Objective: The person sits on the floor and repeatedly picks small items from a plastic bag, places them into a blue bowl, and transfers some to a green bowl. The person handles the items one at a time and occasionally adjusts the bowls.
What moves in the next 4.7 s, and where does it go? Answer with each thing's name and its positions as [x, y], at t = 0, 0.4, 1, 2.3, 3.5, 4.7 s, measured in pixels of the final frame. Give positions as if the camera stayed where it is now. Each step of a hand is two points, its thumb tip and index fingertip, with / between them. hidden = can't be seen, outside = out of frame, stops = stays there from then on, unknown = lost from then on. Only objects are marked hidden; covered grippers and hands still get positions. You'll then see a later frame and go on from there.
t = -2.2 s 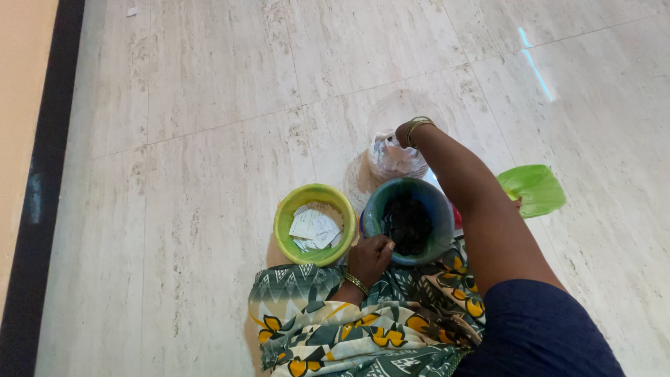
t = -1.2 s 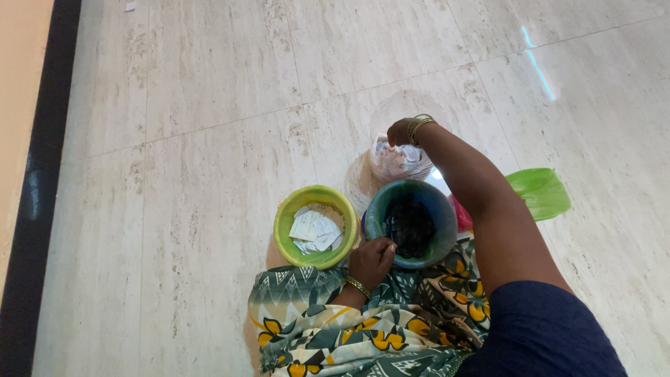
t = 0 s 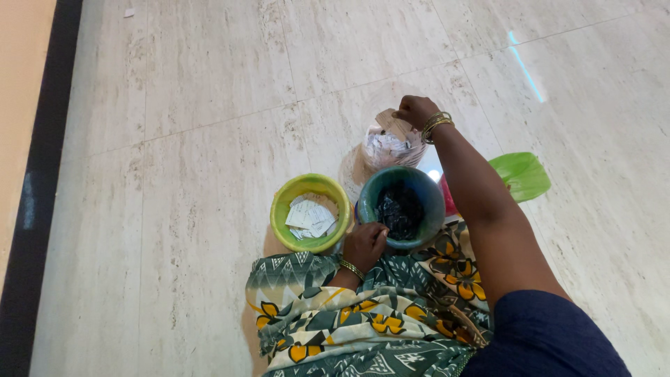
printed paper scrap with a pointed corner: [388, 119] [405, 120] [400, 185] [389, 208] [388, 221] [398, 188]
left hand: [385, 231]/[385, 231] [388, 235]/[387, 230] [385, 235]/[385, 232] [394, 272]/[391, 263] [349, 230]/[343, 214] [367, 196]/[383, 205]
right hand: [394, 115]/[403, 114] [410, 110]/[408, 104] [410, 184]/[408, 174] [403, 208]/[403, 201] [399, 221]/[396, 215] [417, 193]/[414, 185]

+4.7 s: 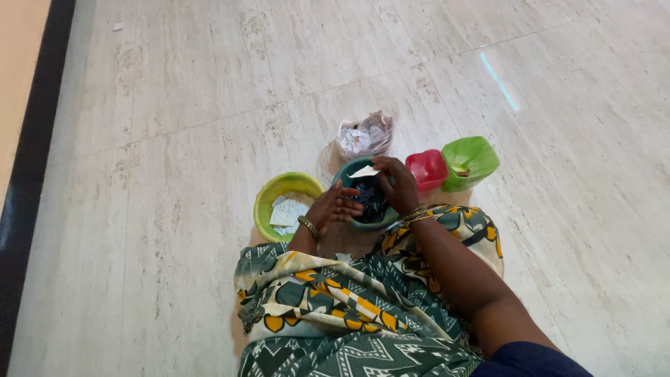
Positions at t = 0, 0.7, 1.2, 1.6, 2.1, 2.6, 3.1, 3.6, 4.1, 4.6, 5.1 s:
printed paper scrap with a pointed corner: [364, 172] [360, 187] [366, 167] [346, 184] [359, 193] [365, 185] [371, 177] [369, 184] [326, 178] hidden hidden
left hand: [338, 182]/[354, 192] [348, 184]/[349, 186] [337, 183]/[350, 189] [338, 183]/[341, 184] [348, 189]/[351, 190] [350, 186]/[355, 194] [357, 195]/[359, 198] [355, 191]/[351, 186] [319, 182]/[320, 173] [316, 189]/[315, 183] [346, 182]/[347, 179]
right hand: [382, 176]/[378, 168] [379, 177]/[373, 170] [381, 177]/[379, 172] [363, 193]/[360, 187] [371, 183]/[367, 177] [375, 176]/[374, 177] [381, 171]/[382, 172] [379, 177]/[380, 177] [377, 179]/[365, 172] [391, 165]/[383, 160] [363, 118]/[362, 117]

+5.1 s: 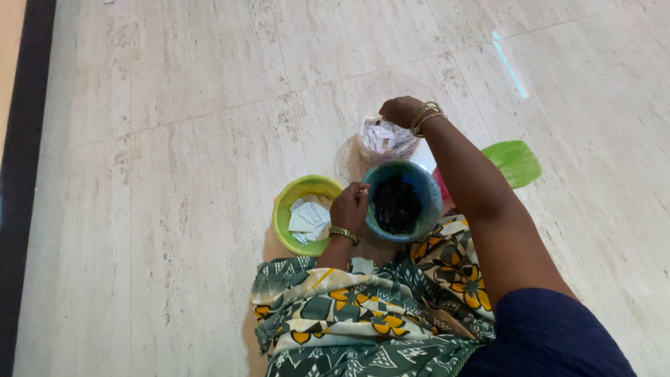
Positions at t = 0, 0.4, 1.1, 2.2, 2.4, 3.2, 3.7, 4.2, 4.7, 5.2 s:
oblong printed paper scrap: hidden hidden hidden hidden hidden hidden hidden [397, 134] [394, 169] [387, 198]
right hand: [382, 117]/[380, 115] [377, 142]/[367, 128] [384, 108]/[386, 107] [418, 111]/[414, 108] [400, 110]/[398, 111] [385, 143]/[388, 141] [381, 146]/[384, 142] [383, 132]/[381, 125] [411, 168]/[405, 167] [405, 196]/[402, 193]

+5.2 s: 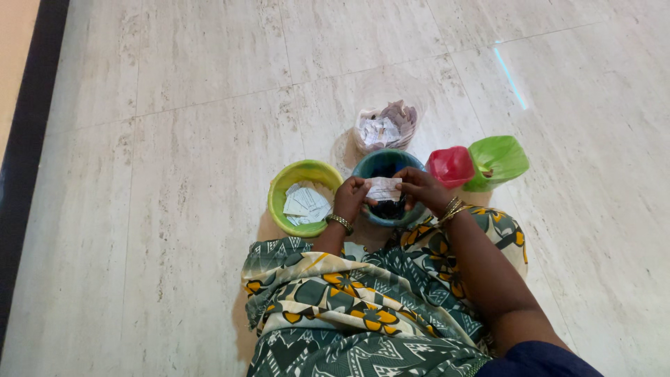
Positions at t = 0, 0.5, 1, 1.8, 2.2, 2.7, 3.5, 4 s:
oblong printed paper scrap: [383, 188] [382, 187] [388, 179] [381, 176] [380, 174] [382, 177] [383, 180] [362, 181]
left hand: [368, 184]/[367, 184] [365, 181]/[367, 183] [360, 178]/[360, 174] [367, 181]/[367, 182] [366, 180]/[365, 181] [369, 181]/[368, 180] [368, 181]/[368, 182] [351, 181]/[351, 180]
right hand: [400, 186]/[398, 184] [401, 176]/[401, 177] [410, 169]/[405, 174] [412, 165]/[403, 163] [403, 168]/[395, 163] [399, 169]/[397, 167] [399, 172]/[397, 171] [391, 178]/[389, 176]

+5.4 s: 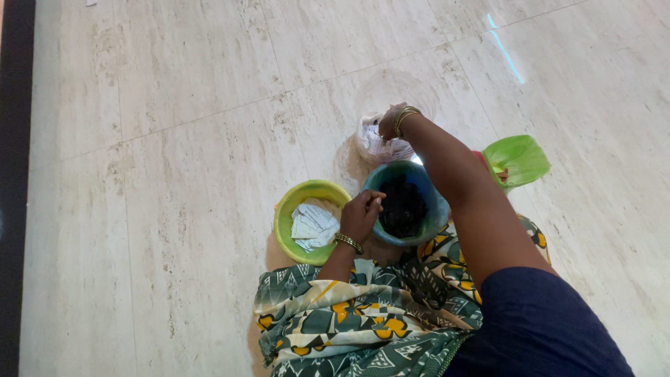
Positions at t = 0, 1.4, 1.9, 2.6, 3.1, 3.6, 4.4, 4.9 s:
small squarish paper scrap: hidden [413, 207] [384, 194] [398, 203] [397, 203] [404, 208] stops
left hand: [379, 199]/[382, 196] [396, 205]/[398, 202] [372, 198]/[370, 197] [397, 214]/[397, 212] [397, 213]/[397, 210] [404, 218]/[399, 200] [395, 215]/[395, 199] [396, 218]/[398, 201]
right hand: [385, 142]/[388, 137] [418, 199]/[421, 205] [421, 194]/[417, 202] [414, 196]/[414, 199] [411, 201]/[410, 202] [410, 207]/[409, 204] [411, 197]/[409, 195] [413, 193]/[411, 193]

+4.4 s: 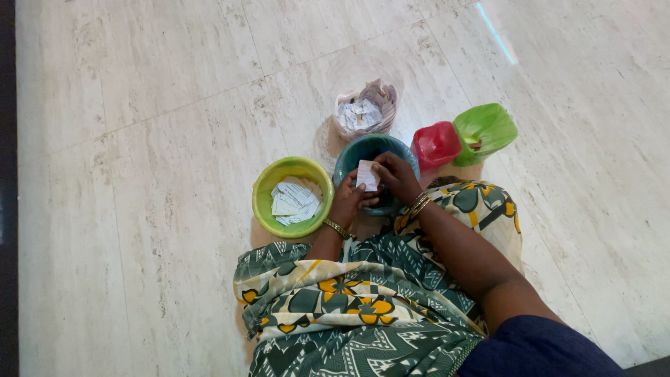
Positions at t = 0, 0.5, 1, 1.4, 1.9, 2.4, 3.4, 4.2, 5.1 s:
small squarish paper scrap: [367, 176] [371, 173] [340, 166] [295, 196] hidden hidden hidden hidden hidden
left hand: [364, 184]/[365, 170] [366, 188]/[368, 173] [384, 206]/[386, 200] [384, 202]/[387, 194] [375, 188]/[380, 183] stops
right hand: [376, 166]/[375, 165] [379, 163]/[378, 163] [350, 155]/[348, 150] [335, 139]/[329, 133] [358, 106]/[359, 103] [352, 111]/[352, 108] [374, 130]/[369, 123] [368, 113]/[370, 103] [382, 138]/[382, 102]

